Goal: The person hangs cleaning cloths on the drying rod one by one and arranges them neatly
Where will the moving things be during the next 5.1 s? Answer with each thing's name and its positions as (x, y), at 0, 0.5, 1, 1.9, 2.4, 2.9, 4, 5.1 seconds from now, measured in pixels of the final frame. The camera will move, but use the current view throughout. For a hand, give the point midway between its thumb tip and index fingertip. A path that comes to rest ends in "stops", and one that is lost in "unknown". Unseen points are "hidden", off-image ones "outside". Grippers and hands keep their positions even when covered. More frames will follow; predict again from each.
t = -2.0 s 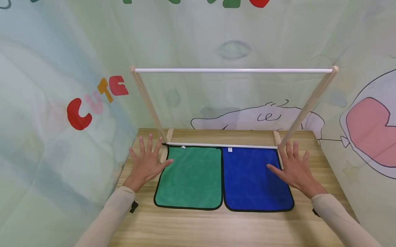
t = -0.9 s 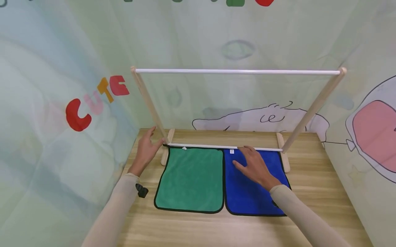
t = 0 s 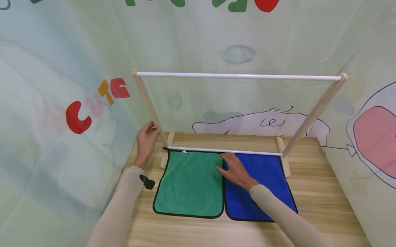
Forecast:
green cleaning cloth: (191, 184) (191, 184) (191, 184) (191, 184) (191, 184) (190, 186) (190, 176) (188, 154)
right hand: (210, 161) (203, 162) (205, 163) (192, 162) (188, 160) (188, 161) (184, 153) (184, 128)

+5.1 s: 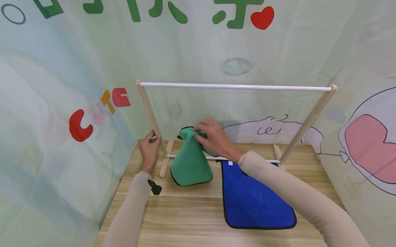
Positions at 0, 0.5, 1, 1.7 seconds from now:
green cleaning cloth: (192, 160) (191, 151) (195, 137) (189, 126)
right hand: (186, 135) (187, 125) (190, 106) (183, 93)

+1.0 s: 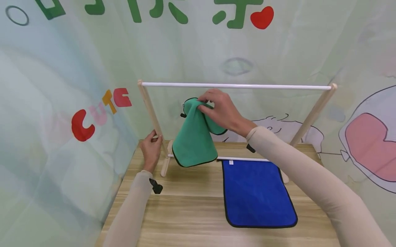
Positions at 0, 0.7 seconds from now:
green cleaning cloth: (196, 136) (189, 126)
right hand: (191, 106) (184, 93)

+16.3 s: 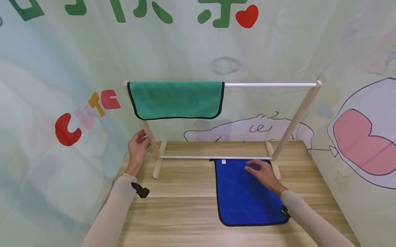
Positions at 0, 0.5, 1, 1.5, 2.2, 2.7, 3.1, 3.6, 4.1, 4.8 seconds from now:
blue cleaning cloth: (249, 192) (249, 192) (249, 192) (249, 192) (249, 194) (251, 194) (249, 194) (245, 180) (248, 165) (249, 150)
right hand: (238, 165) (237, 168) (237, 169) (235, 169) (236, 171) (237, 169) (239, 167) (242, 159) (246, 149) (250, 129)

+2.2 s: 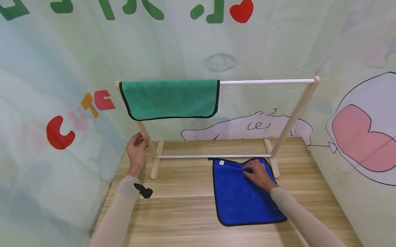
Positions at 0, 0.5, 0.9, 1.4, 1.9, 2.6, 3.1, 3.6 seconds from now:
blue cleaning cloth: (247, 193) (249, 193) (247, 193) (243, 180) (245, 165) (246, 150) (247, 138) (252, 123)
right hand: (234, 170) (236, 168) (237, 166) (240, 158) (244, 148) (247, 128) (249, 114) (254, 93)

